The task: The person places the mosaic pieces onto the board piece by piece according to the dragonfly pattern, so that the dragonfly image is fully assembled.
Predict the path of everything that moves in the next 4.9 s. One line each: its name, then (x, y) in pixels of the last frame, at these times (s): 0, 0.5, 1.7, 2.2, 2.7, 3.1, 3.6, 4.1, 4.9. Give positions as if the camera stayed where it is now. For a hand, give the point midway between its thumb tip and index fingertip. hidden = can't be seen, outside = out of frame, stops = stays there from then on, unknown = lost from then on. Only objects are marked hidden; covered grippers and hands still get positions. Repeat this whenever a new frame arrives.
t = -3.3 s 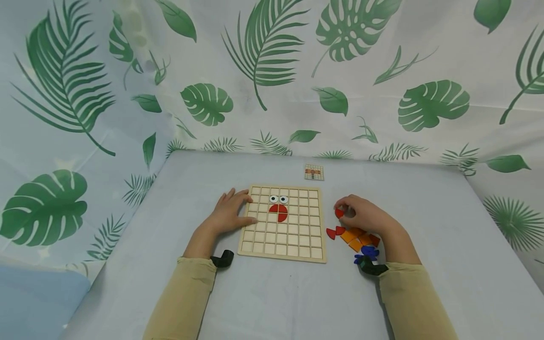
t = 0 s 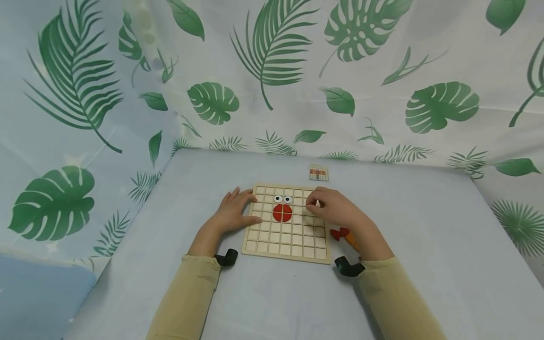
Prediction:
orange square piece: (358, 234) (358, 234) (359, 229) (359, 226) (359, 226) (357, 219) (339, 208) (310, 201) (276, 205)
right hand: (316, 207) (371, 213) (367, 228) (366, 227) (367, 227) (365, 221) (347, 210) (317, 203) (284, 205)

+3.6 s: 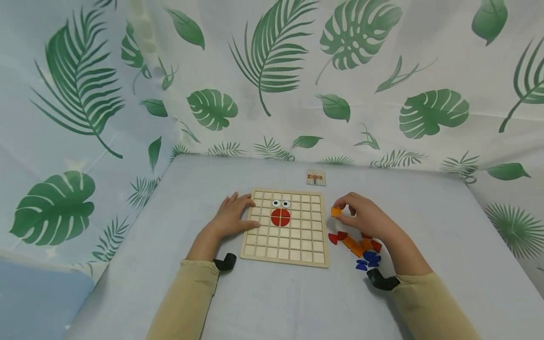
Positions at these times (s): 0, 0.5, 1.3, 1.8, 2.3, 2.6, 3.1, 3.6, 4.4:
orange square piece: (336, 212) (307, 205) (275, 209) (266, 208) stops
right hand: (344, 214) (314, 207) (282, 209) (274, 209) (273, 211) (273, 210) (274, 208) (302, 197) (371, 221)

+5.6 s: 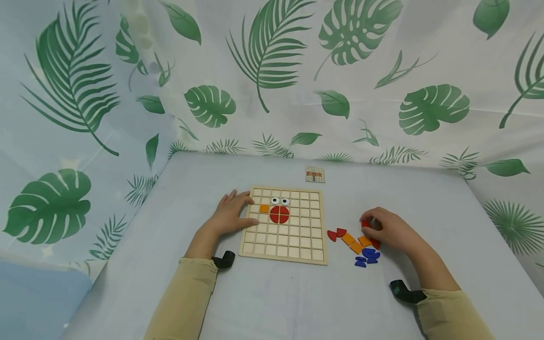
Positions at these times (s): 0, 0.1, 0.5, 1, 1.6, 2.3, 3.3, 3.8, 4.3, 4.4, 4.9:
red quarter-circle piece: (366, 224) (365, 222) (365, 217) (367, 217) (361, 222) (361, 223) (346, 203) (303, 200) (270, 204) (265, 206) (255, 208)
right hand: (370, 225) (369, 224) (370, 220) (372, 219) (370, 222) (370, 224) (355, 205) (312, 201) (279, 204) (275, 205) (264, 207)

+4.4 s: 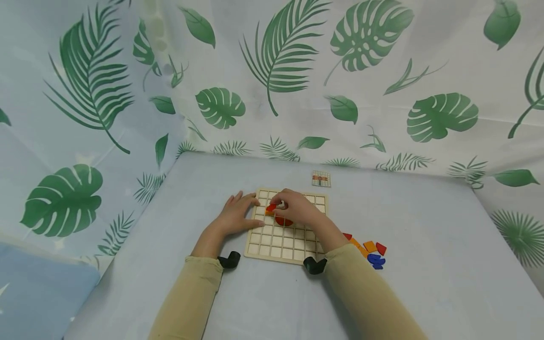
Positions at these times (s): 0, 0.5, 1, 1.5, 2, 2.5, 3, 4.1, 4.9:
red quarter-circle piece: (271, 208) (261, 210) stops
right hand: (281, 207) (270, 209) (270, 209) (270, 209) (270, 209) (273, 203) (296, 195) (320, 201) (378, 237)

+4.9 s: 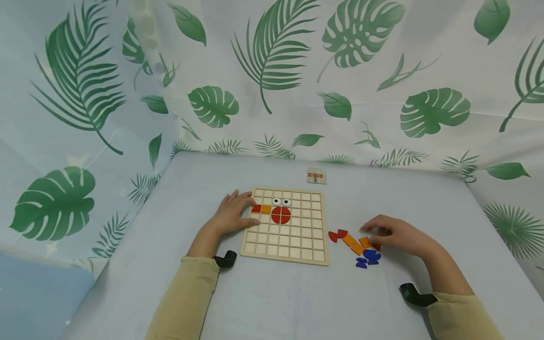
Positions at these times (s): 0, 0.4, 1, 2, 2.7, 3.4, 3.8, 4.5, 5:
orange square piece: (366, 243) (366, 243) (364, 238) (354, 217) (307, 205) (273, 211) (266, 213) (264, 217) (264, 217)
right hand: (373, 233) (372, 240) (371, 239) (361, 219) (313, 207) (281, 211) (273, 214) stops

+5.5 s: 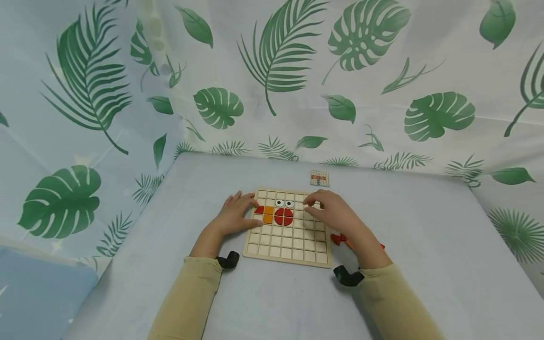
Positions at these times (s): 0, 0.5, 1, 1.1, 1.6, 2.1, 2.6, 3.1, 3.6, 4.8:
red quarter-circle piece: (380, 247) (380, 247) (380, 247) (380, 247) (378, 244) (378, 242) (377, 240) (375, 233) (341, 216) (262, 215)
right hand: (313, 207) (370, 222) (388, 242) (387, 243) (386, 245) (385, 243) (386, 240) (383, 234) (350, 219) (270, 215)

